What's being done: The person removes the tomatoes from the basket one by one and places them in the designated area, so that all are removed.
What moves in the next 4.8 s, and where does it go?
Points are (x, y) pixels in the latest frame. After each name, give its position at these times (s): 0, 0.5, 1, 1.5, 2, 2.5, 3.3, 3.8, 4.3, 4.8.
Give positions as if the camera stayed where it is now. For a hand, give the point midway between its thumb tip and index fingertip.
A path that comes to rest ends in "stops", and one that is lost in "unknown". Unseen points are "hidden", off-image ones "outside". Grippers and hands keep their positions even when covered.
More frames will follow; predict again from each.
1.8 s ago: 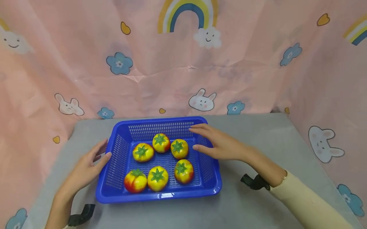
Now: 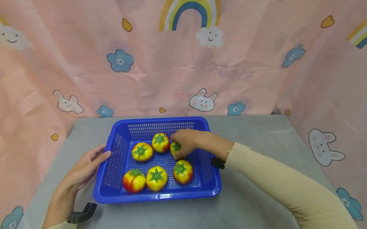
yellow-red toy tomato: (177, 149) (173, 151) (170, 152) (171, 152) (176, 149) (184, 141) (206, 137) (219, 138) (227, 135) (226, 138)
right hand: (179, 149) (176, 151) (172, 152) (173, 152) (177, 151) (185, 143) (208, 137) (221, 137) (229, 133) (228, 138)

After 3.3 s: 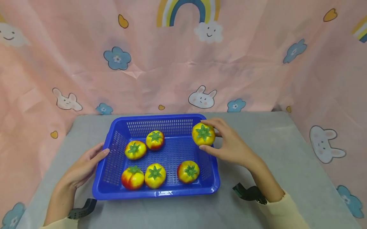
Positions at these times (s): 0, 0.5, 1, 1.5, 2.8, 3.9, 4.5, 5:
yellow-red toy tomato: (204, 135) (217, 136) (225, 133) (224, 136) (225, 139) stops
right hand: (206, 135) (220, 135) (228, 131) (227, 135) (229, 136) (232, 134) (223, 131) (207, 134)

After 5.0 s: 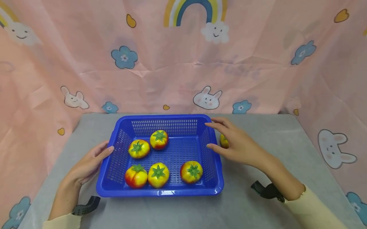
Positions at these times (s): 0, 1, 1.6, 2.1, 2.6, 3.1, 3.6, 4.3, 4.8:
yellow-red toy tomato: (192, 172) (192, 172) (187, 175) (185, 175) (185, 171) (184, 167) (182, 164) (184, 160) (195, 153)
right hand: (212, 135) (185, 167) (188, 179) (184, 175) (183, 169) (187, 167) (183, 164) (184, 161) (195, 153)

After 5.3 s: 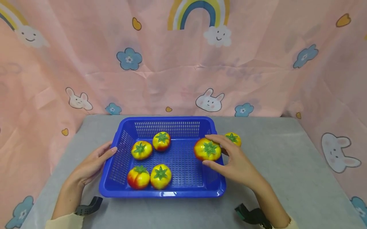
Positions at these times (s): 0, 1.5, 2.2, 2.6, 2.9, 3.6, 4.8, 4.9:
yellow-red toy tomato: (208, 150) (241, 136) (253, 135) (254, 137) (254, 139) (252, 142) stops
right hand: (208, 149) (242, 135) (254, 133) (256, 135) (257, 136) stops

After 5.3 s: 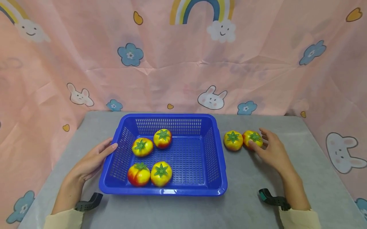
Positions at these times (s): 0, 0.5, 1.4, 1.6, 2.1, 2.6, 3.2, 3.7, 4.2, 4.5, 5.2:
right hand: (258, 135) (260, 133) (237, 128) (227, 129) (203, 135) (186, 143) (169, 160) (163, 167) (161, 175) (160, 172) (158, 171)

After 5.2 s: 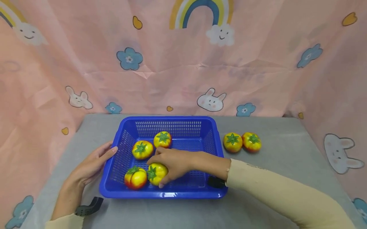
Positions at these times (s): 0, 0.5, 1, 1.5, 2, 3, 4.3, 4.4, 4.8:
yellow-red toy tomato: (158, 174) (161, 165) (171, 159) (190, 151) (212, 152) (247, 138) (270, 133) (271, 133) (274, 135)
right hand: (159, 174) (161, 165) (170, 160) (191, 152) (214, 150) (251, 136) (274, 130) (275, 130) (278, 132)

